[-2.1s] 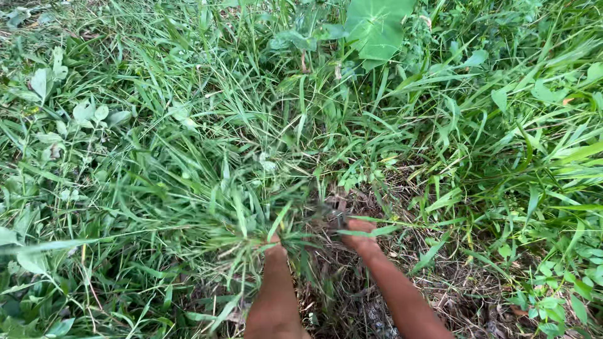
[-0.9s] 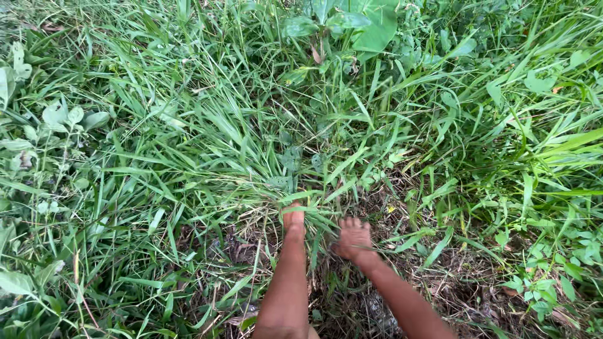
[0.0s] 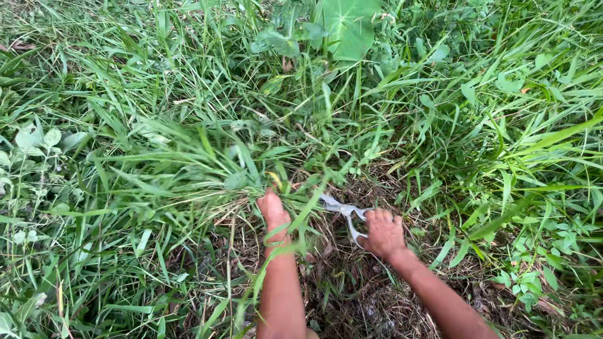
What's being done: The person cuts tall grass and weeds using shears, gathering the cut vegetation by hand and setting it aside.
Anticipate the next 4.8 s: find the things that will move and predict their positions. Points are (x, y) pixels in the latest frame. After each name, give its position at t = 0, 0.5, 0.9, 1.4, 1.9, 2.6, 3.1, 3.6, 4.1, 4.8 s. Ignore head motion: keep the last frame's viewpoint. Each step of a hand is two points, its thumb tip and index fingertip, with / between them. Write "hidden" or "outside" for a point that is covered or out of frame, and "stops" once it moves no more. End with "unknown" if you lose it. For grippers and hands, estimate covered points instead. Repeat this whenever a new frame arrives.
silver metal shears: (363, 228) (356, 222) (351, 218) (353, 212) (356, 205) (327, 208) (362, 220) hidden hidden (343, 203)
large bunch of long grass: (212, 174) (222, 171) (221, 169) (231, 165) (227, 164) (195, 180) (177, 176) (205, 196) (223, 195) (222, 176)
left hand: (273, 185)/(275, 182) (270, 191)/(273, 184) (263, 187)/(269, 187) (272, 181)/(280, 179) (267, 182)/(272, 179) (239, 193)/(249, 191) (234, 189)/(235, 184) (252, 220)/(252, 219) (271, 217)/(273, 217) (273, 198)/(277, 195)
right hand: (359, 239)/(372, 214) (328, 226)/(328, 216) (364, 241)/(372, 212) (318, 225)/(321, 227) (371, 234)/(381, 212) (345, 230)/(349, 216) (375, 237)/(384, 220) (342, 213)/(357, 192) (336, 221)/(341, 197) (348, 220)/(352, 211)

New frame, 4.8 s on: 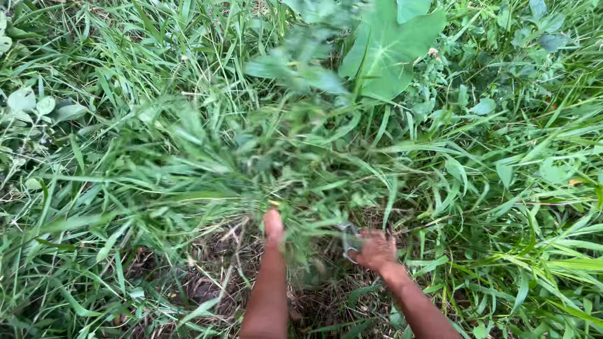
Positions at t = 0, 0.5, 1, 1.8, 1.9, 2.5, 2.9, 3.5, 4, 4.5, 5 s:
silver metal shears: (348, 234) (326, 235) (319, 239) (307, 247) (305, 248) (313, 231) (318, 220) (319, 222) (321, 224) (308, 221) (309, 213)
large bunch of long grass: (226, 174) (228, 179) (226, 190) (209, 179) (202, 180) (201, 176) (174, 173) (207, 171) (177, 173) (179, 171) (196, 171)
left hand: (275, 209)/(280, 205) (279, 203)/(285, 199) (269, 214)/(275, 216) (254, 210)/(259, 205) (246, 209)/(251, 202) (254, 205)/(260, 197) (227, 196)/(234, 192) (259, 203)/(268, 199) (232, 199)/(242, 193) (236, 202)/(245, 195) (259, 201)/(267, 196)
right hand: (350, 255)/(356, 244) (325, 262)/(342, 239) (318, 255)/(321, 256) (292, 266)/(305, 255) (304, 266)/(322, 256) (306, 259)/(309, 240) (325, 252)/(337, 233) (309, 243)/(311, 244) (333, 254)/(343, 232) (320, 251)/(331, 229) (315, 243)/(327, 224)

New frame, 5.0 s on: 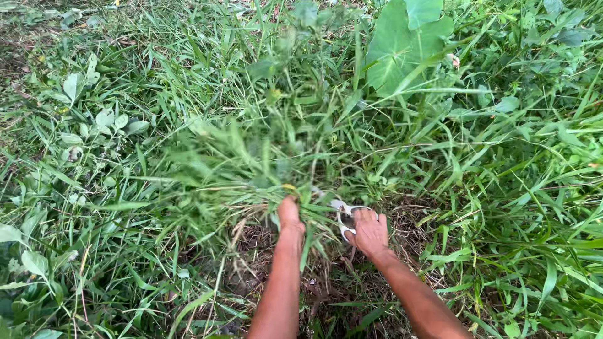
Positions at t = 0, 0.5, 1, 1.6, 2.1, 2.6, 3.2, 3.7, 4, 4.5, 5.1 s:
silver metal shears: (339, 206) (358, 232) (434, 227) (432, 227) (431, 228) (407, 200) (398, 206) (384, 206) (383, 212) (383, 221) (395, 214)
large bunch of long grass: (240, 169) (213, 161) (295, 192) (338, 162) (307, 139) (313, 157) (283, 167) (277, 165) (297, 161) (283, 160) (285, 175)
left hand: (293, 196)/(300, 191) (280, 186)/(285, 181) (342, 232)/(343, 237) (389, 209)/(389, 211) (349, 172)/(354, 173) (355, 178)/(360, 175) (315, 191)/(320, 188) (310, 194)/(315, 194) (333, 204)/(332, 203) (327, 202)/(328, 201) (323, 203)/(326, 202)
right hand: (346, 234)/(356, 216) (366, 248)/(377, 244) (438, 245)/(450, 245) (413, 253)/(414, 253) (463, 252)/(451, 236) (407, 231)/(425, 215) (403, 229)/(413, 226) (392, 229)/(402, 216) (372, 235)/(380, 223) (393, 243)/(400, 232) (362, 241)/(369, 240)

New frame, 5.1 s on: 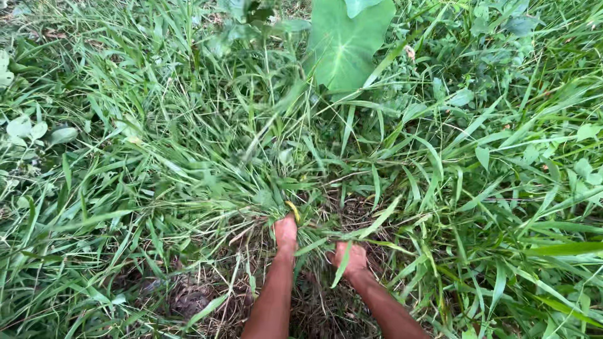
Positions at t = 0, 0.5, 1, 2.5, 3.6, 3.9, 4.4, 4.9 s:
silver metal shears: (365, 225) (377, 219) (312, 218) (323, 227) (274, 260) (268, 284) (253, 265) (93, 289)
large bunch of long grass: (250, 184) (227, 178) (225, 194) (221, 190) (172, 184) (165, 183) (146, 180) outside
left hand: (291, 213)/(295, 212) (274, 204)/(282, 203) (274, 220)/(282, 219) (264, 223)/(270, 221) (213, 225)/(214, 223) (209, 225)/(211, 224) (190, 225)/(191, 227) (64, 268)/(64, 279)
right hand: (332, 253)/(341, 250) (383, 251)/(394, 229) (330, 244)/(331, 234) (335, 251)/(340, 245) (263, 247)/(267, 268) (269, 271)/(266, 303) (244, 263)/(250, 276) (75, 283)/(86, 301)

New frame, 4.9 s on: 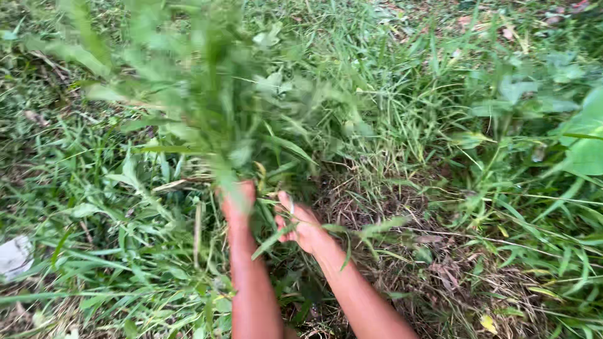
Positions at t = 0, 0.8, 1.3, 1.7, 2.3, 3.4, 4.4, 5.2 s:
silver metal shears: (288, 205) (301, 236) (322, 249) (337, 258) (416, 247) (376, 222) (368, 228) (372, 235)
large bunch of long grass: (207, 108) (188, 182) (224, 164) stops
small bunch of grass and weeds: hidden hidden hidden hidden (340, 176) (340, 168) (339, 168) (334, 164)
left hand: (251, 183)/(246, 191) (203, 211)/(181, 229) (231, 189)/(237, 194) (316, 186)/(317, 184) (366, 231)/(347, 219) (358, 200)/(362, 212) (353, 203)/(357, 213) (352, 195)/(359, 202)
right hand: (284, 196)/(278, 212) (291, 240)/(290, 252) (243, 298)/(249, 298) (344, 272)/(351, 279) (417, 267)/(434, 253) (382, 245)/(386, 230) (376, 245)/(378, 240) (381, 251)/(385, 247)

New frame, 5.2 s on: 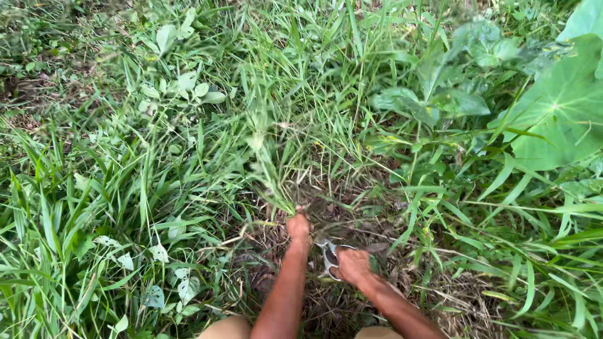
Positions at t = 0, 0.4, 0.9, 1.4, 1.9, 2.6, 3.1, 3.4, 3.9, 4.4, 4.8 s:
silver metal shears: (327, 249) (352, 246) (356, 203) (333, 202) (327, 213) (307, 213) (324, 224) (313, 228) (293, 233) (275, 230) (336, 251)
small bunch of grass and weeds: (273, 174) (260, 160) (275, 165) (283, 155) (274, 163) (255, 169) (239, 166) (242, 163) (231, 167) (239, 166) (297, 137)
left hand: (300, 206)/(309, 212) (286, 188)/(291, 193) (309, 209)/(298, 204) (311, 183)/(298, 188) (300, 189)/(299, 194) (274, 197)/(275, 200) (244, 202)/(225, 205) (254, 200)/(256, 204) (246, 202)/(249, 206) (253, 210)/(256, 207) (321, 180)/(325, 178)
right hand: (338, 267)/(343, 260) (363, 271)/(372, 255) (357, 228)/(371, 213) (335, 229)/(348, 210) (333, 230)/(336, 227) (321, 240)/(327, 220) (336, 250)/(344, 230) (329, 253)/(333, 228) (303, 261)/(314, 237) (288, 242)/(283, 234) (335, 268)/(347, 256)

